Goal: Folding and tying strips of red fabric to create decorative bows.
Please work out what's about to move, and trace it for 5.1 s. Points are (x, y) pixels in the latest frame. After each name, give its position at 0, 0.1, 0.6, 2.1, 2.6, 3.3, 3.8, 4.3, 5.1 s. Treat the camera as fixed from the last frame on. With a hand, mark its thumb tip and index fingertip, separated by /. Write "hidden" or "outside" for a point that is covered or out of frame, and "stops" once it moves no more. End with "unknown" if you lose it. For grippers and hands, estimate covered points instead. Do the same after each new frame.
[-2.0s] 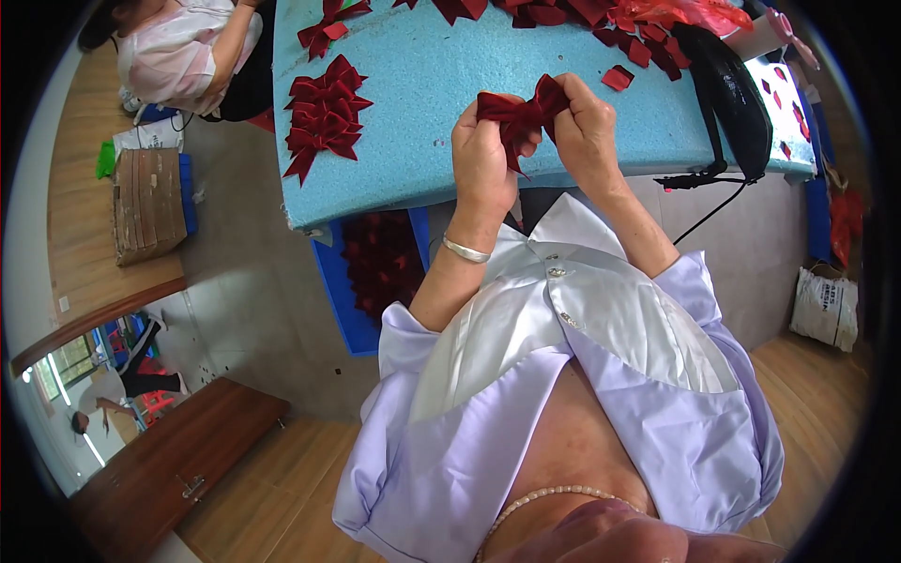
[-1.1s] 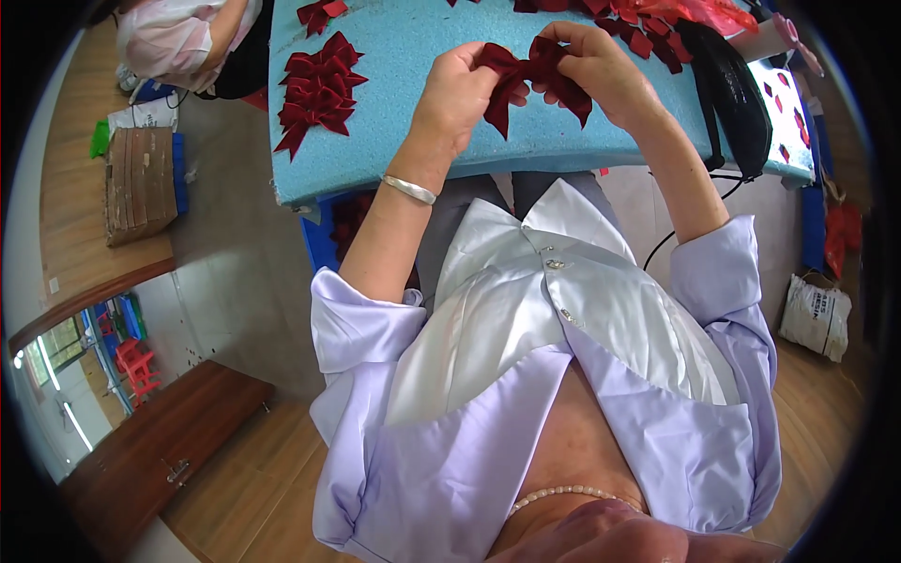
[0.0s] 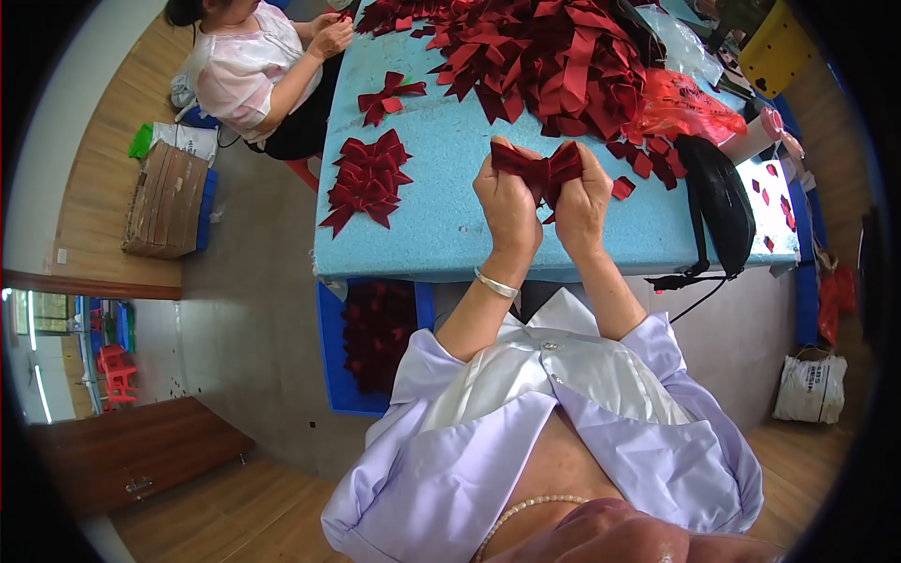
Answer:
dark red velvet bow: (541, 170) (543, 169) (567, 220) (549, 175) (548, 184) (556, 207) (560, 208) (559, 218) (575, 240)
left hand: (500, 141)/(532, 159) (501, 142)/(531, 158) (545, 194)/(552, 193) (528, 169)/(538, 158) (538, 187)/(541, 162) (552, 223)/(546, 195) (558, 226)/(553, 191) (563, 216)/(557, 198) (556, 229)/(553, 220)
right hand: (566, 163)/(554, 159) (568, 160)/(557, 156) (586, 187)/(587, 181) (563, 193)/(568, 181) (581, 206)/(579, 185) (583, 195)/(586, 162) (578, 206)/(583, 196) (573, 221)/(571, 208) (581, 231)/(588, 214)

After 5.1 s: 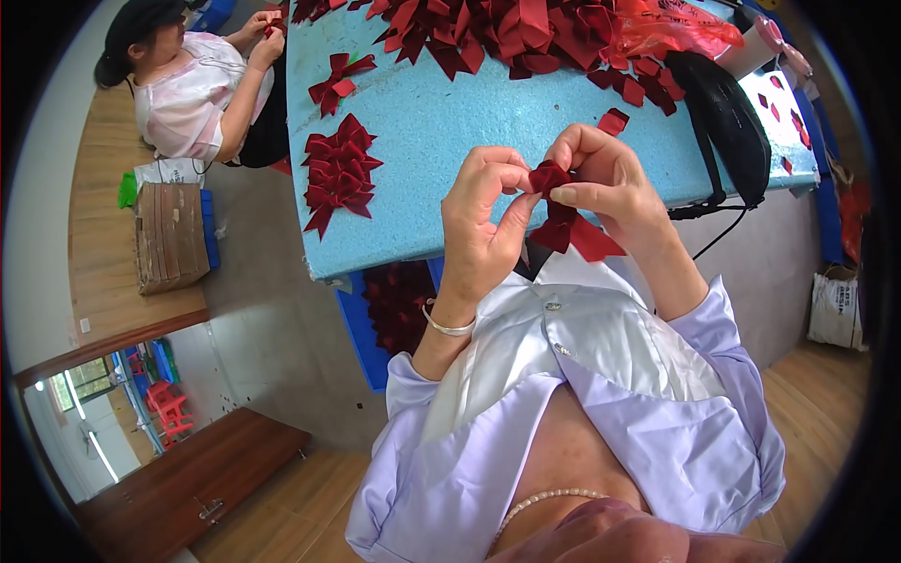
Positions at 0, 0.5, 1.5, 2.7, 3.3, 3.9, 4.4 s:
dark red velvet bow: (559, 204) (541, 200) (536, 215) (525, 211) (538, 190) (541, 197) (546, 185)
left hand: (535, 194)/(528, 186) (532, 194)/(521, 185) (517, 190)/(513, 183) (498, 183)/(493, 173) (502, 187)/(504, 175) (522, 201)/(525, 189) (540, 192)/(534, 187)
right hand: (564, 193)/(569, 171) (563, 190)/(564, 184) (545, 178)/(563, 177) (566, 176)/(564, 158) (557, 213)/(551, 172) (577, 204)/(558, 187) (551, 189)/(549, 183)

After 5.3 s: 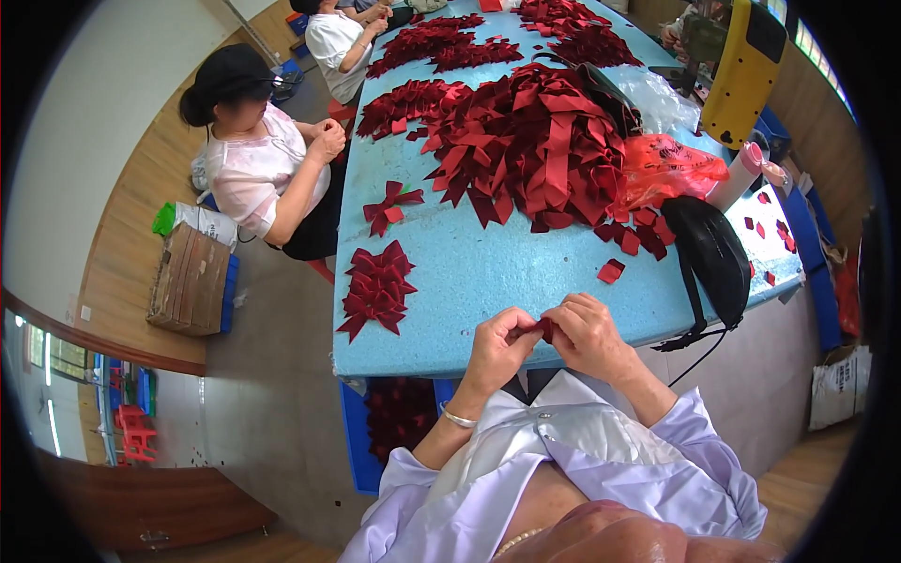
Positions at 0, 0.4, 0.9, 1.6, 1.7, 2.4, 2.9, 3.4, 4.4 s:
left hand: (540, 331)/(536, 332) (536, 329)/(535, 330) (535, 322)/(535, 316) (534, 320)/(532, 314) (532, 318)/(531, 312) (535, 320)/(534, 318) (530, 313)/(528, 305) (528, 320)/(525, 318) (546, 331)/(538, 316)
right hand: (561, 325)/(554, 318) (560, 326)/(555, 315) (577, 309)/(573, 302) (561, 314)/(552, 303) (561, 309)/(555, 300) (566, 314)/(555, 296) (559, 336)/(557, 312) (567, 342)/(561, 324) (568, 307)/(566, 316)

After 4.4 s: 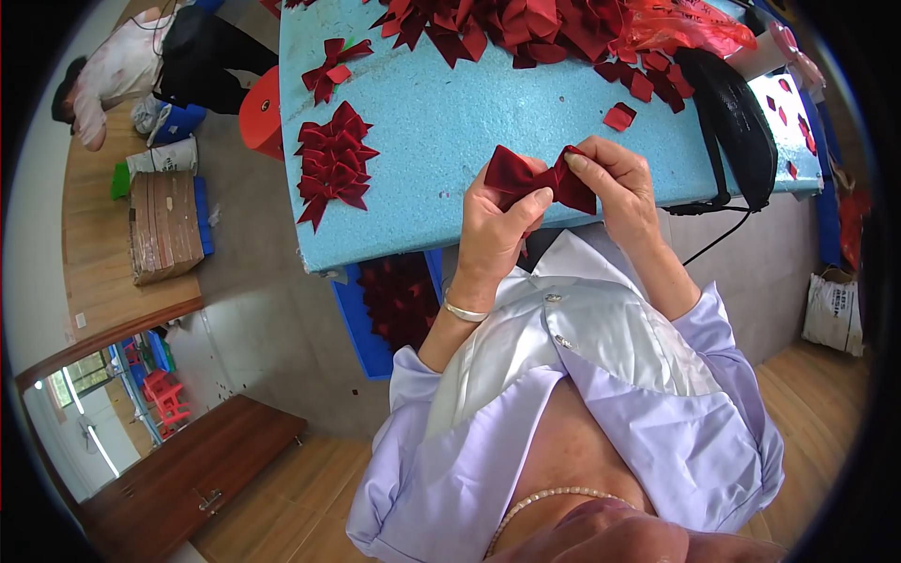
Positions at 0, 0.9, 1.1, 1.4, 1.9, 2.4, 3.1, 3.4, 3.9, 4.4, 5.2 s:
dark red velvet bow: (545, 180) (534, 173) (529, 173) (544, 180) (549, 178) (552, 182) (561, 170) (555, 171) (559, 166) (566, 175) (558, 163)
left hand: (548, 193)/(536, 172) (538, 186)/(521, 166) (535, 184)/(518, 165) (552, 195)/(536, 173) (562, 195)/(543, 172) (561, 198)/(542, 175) (543, 182)/(545, 170) (538, 169)/(537, 165) (540, 172)/(511, 158) (548, 169)/(544, 175) (546, 171)/(543, 161)
right hand: (574, 161)/(571, 172) (578, 170)/(567, 167) (570, 187)/(564, 177) (580, 171)/(576, 148) (587, 170)/(583, 155) (589, 167)/(587, 160) (603, 156)/(589, 137) (584, 160)/(575, 150) (590, 170)/(579, 146) (591, 167)/(583, 151) (576, 191)/(574, 180)

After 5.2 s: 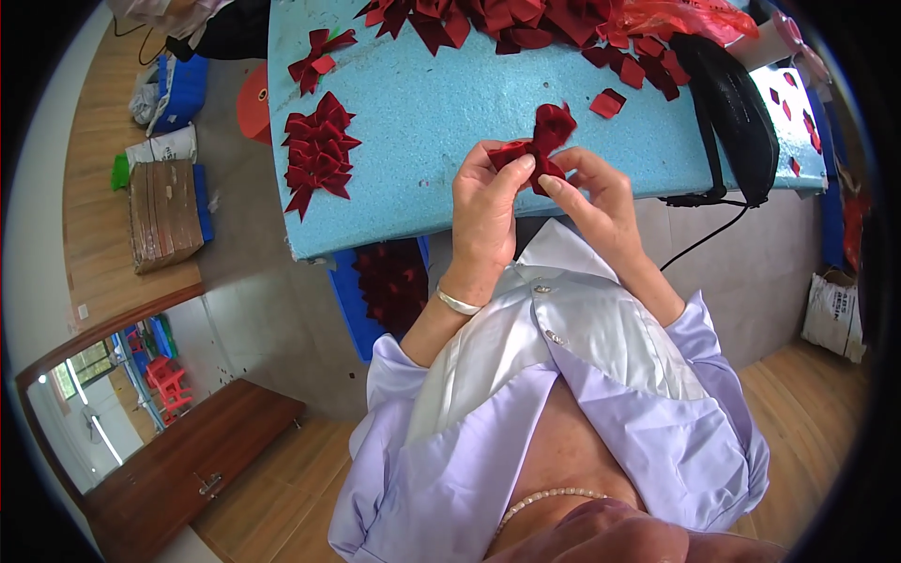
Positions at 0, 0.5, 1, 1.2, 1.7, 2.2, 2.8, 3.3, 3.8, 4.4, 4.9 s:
dark red velvet bow: (538, 152) (536, 160) (533, 161) (535, 164) (534, 164) (537, 171) (533, 166) (533, 171) (540, 176) (534, 177) (536, 163)
left hand: (524, 160)/(521, 150) (531, 166)/(519, 156) (529, 154)/(522, 145) (531, 152)/(524, 145) (524, 156)/(520, 143) (522, 155)/(516, 146) (529, 166)/(515, 140) (537, 180)/(516, 141) (547, 192)/(529, 157) (543, 193)/(517, 146) (517, 161)/(514, 146)
right hand: (556, 181)/(555, 169) (555, 180)/(553, 173) (547, 181)/(543, 177) (548, 182)/(547, 181) (553, 183)/(538, 189) (525, 208)/(526, 208) (550, 165)/(552, 154) (568, 154)/(569, 163) (565, 159)/(565, 166) (554, 158)/(564, 177) (569, 141)/(567, 166)

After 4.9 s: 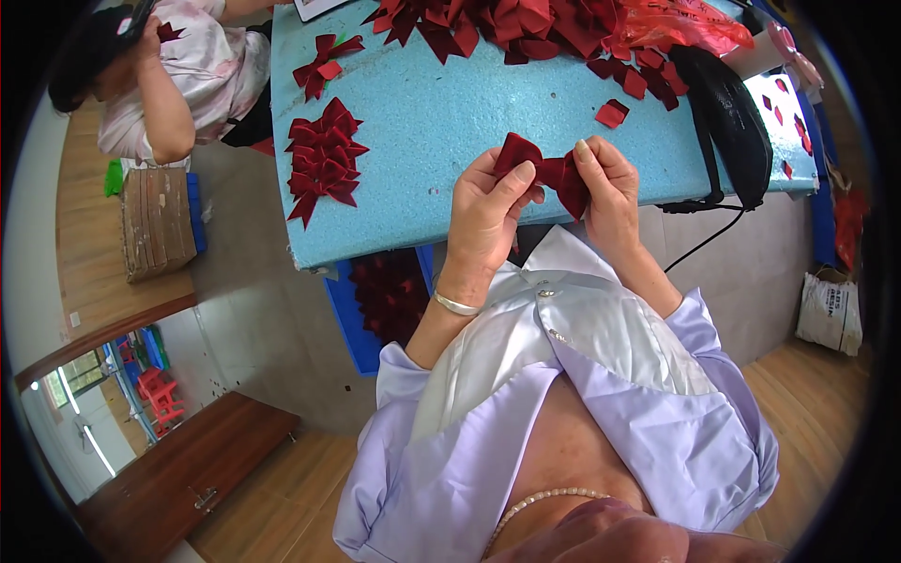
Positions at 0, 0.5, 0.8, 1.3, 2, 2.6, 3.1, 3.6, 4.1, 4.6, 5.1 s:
dark red velvet bow: (548, 170) (545, 176) (548, 173) (551, 177) (549, 184) (533, 170) (543, 172) (551, 173) (575, 160) (571, 162) (561, 170)
left hand: (531, 168)/(527, 154) (515, 156)/(527, 157) (514, 161)/(521, 158) (520, 169)/(518, 160) (553, 193)/(541, 173) (535, 173)/(525, 162) (550, 179)/(539, 162) (561, 184)/(549, 168) (523, 169)/(526, 172) (558, 178)/(560, 167) (568, 178)/(556, 165)
right hand: (579, 149)/(577, 174) (563, 165)/(563, 170) (570, 160)/(573, 173) (564, 172)/(567, 177) (578, 166)/(575, 189) (577, 188)/(575, 179) (579, 169)/(573, 140) (589, 169)/(584, 162) (610, 154)/(599, 141) (609, 159)/(597, 142) (581, 156)/(580, 161)

